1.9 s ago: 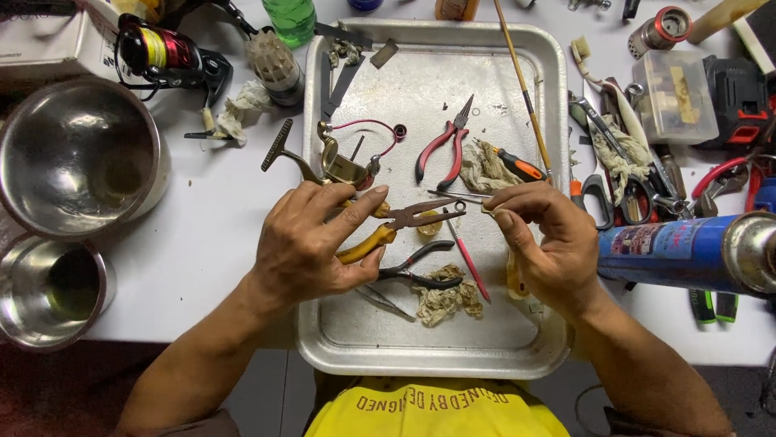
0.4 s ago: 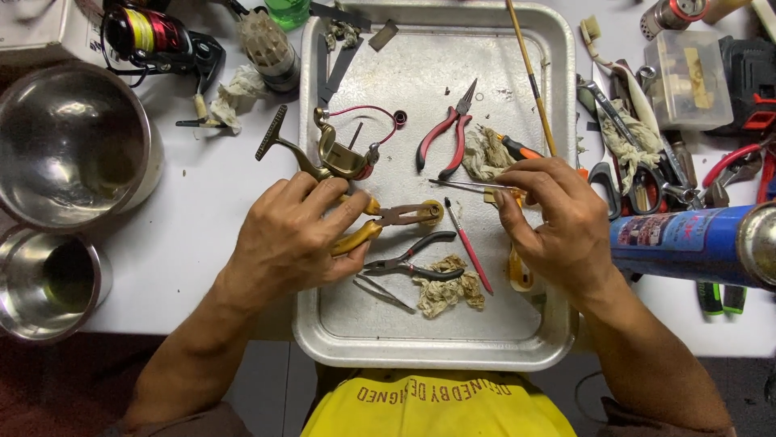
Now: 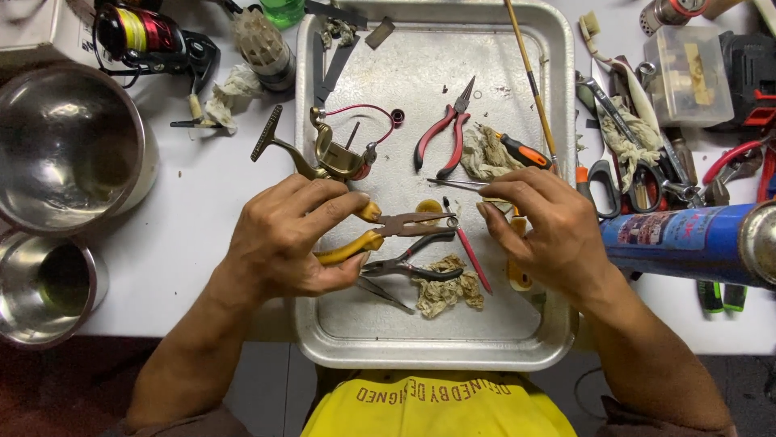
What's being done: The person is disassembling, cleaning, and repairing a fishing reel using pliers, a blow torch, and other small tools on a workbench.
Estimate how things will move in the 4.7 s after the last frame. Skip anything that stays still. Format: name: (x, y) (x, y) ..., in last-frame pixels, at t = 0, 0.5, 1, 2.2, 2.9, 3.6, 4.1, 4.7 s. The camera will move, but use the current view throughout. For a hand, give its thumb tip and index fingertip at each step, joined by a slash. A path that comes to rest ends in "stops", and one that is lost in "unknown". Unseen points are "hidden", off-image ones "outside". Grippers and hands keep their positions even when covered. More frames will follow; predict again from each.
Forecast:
yellow-handled pliers: (386, 227) (384, 229) (388, 232) (334, 237) (317, 196) (398, 70) stops
small metal ring bearing: (452, 222) (454, 227) (458, 229) (387, 219) (382, 223) stops
left hand: (367, 252)/(367, 201) (364, 250)/(368, 203) (368, 256)/(371, 206) (328, 264)/(294, 261) (314, 227)/(271, 237) (402, 75)/(369, 62) (377, 68)/(363, 76) (402, 92)/(365, 69)
right hand: (482, 201)/(480, 191) (483, 205)/(479, 198) (477, 237)/(459, 226) (485, 218)/(487, 205) (478, 221)/(480, 207) (468, 217)/(472, 196) (493, 187)/(503, 172) (487, 162)/(507, 154)

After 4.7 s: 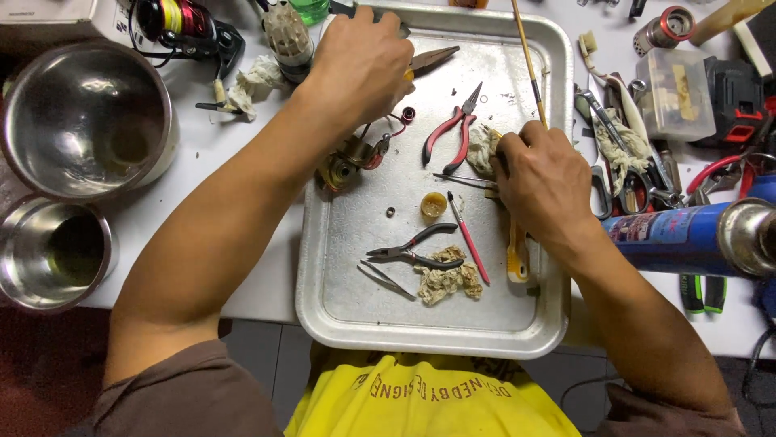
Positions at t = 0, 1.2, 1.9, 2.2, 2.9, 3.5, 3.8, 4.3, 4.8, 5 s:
crumpled stained tissue: (484, 151) (518, 87) (531, 118) (522, 124) stops
gold fishing reel body: (348, 159) (348, 159) (348, 159) (348, 144) (349, 124) (339, 147) stops
left hand: (418, 87)/(385, 64) (403, 102)/(394, 31) (333, 124)/(294, 122) (330, 113)/(306, 126) (286, 72)/(305, 52) (314, 88)/(324, 82) (324, 94)/(329, 91) (317, 88)/(313, 97) (321, 91)/(305, 81) (324, 97)/(306, 82)
right hand: (493, 156)/(512, 151) (528, 86)/(530, 93) (521, 133)/(541, 110) (519, 134)/(542, 116) (500, 137)/(513, 117) (468, 185)/(489, 175) (455, 232)/(481, 220) (460, 223)/(488, 227) (500, 170)/(522, 156) (471, 158)/(488, 148)

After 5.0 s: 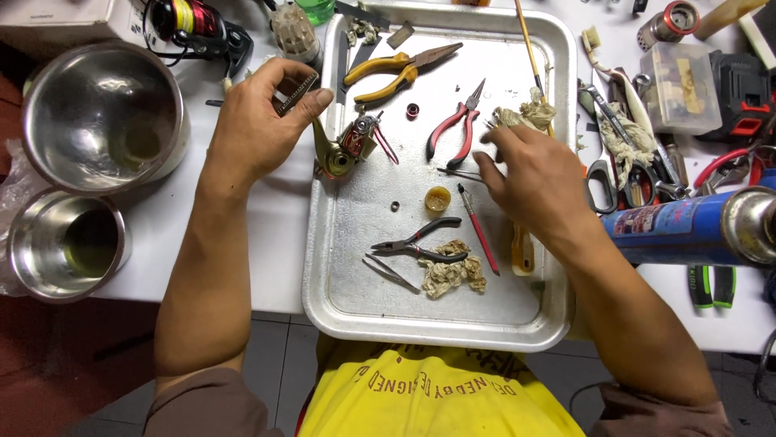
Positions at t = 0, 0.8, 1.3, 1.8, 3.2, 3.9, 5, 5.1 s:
small metal ring bearing: (394, 206) (394, 206) (394, 206) (394, 207) (381, 227) hidden (391, 206) (392, 226)
red-handled needle-nose pliers: (463, 117) (485, 87) (446, 194) (428, 200) (411, 223) hidden (424, 203) (423, 215)
small steel bowl: (67, 245) (67, 245) (63, 245) (63, 246) (354, 229) (374, 222) (369, 219) (365, 219)
left hand: (329, 93)/(311, 80) (71, 224)/outside (132, 253)/outside (126, 247)/outside (387, 285)/(327, 200) (418, 270)/(375, 201) (401, 271)/(361, 204) (394, 270)/(353, 204)
right hand: (474, 153)/(490, 143) (484, 107)/(496, 116) (469, 201)/(469, 190) (435, 188)/(446, 187) (416, 193)/(446, 204) (416, 186)/(441, 201) (422, 194)/(453, 184) (431, 193)/(454, 183)

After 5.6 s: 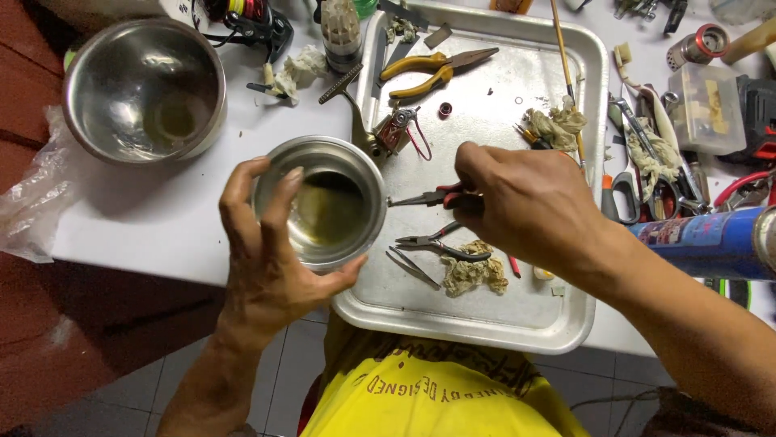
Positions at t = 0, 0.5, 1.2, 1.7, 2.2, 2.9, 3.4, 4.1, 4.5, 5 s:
small metal ring bearing: (389, 202) (515, 116) (528, 99) (523, 138) (486, 170) hidden hidden hidden hidden hidden
red-handled needle-nose pliers: (446, 197) (559, 141) (569, 124) (558, 173) (538, 182) (526, 190) (525, 190) (524, 202) (523, 204) (529, 197)
crumpled stained tissue: (555, 126) (555, 126) (564, 124) (512, 192) (504, 164) (498, 173) (484, 180) (513, 168) (503, 183) (500, 191)
small steel bowl: (319, 202) (226, 199) stops
left hand: (364, 253)/(293, 177) (280, 229)/(182, 174) (283, 235)/(177, 180) (498, 229)/(501, 163) (481, 162)/(490, 148) (484, 179)/(493, 165) (475, 163)/(469, 148) (486, 183)/(507, 175) (484, 192)/(499, 179) (491, 193)/(490, 184)
right hand: (455, 196)/(480, 182) (560, 158)/(582, 123) (579, 145)/(588, 138) (522, 198)/(516, 182) (538, 184)/(536, 164) (537, 169)/(541, 167) (534, 168)/(538, 166) (520, 204)/(522, 186) (518, 213)/(518, 193) (547, 181)/(542, 178)

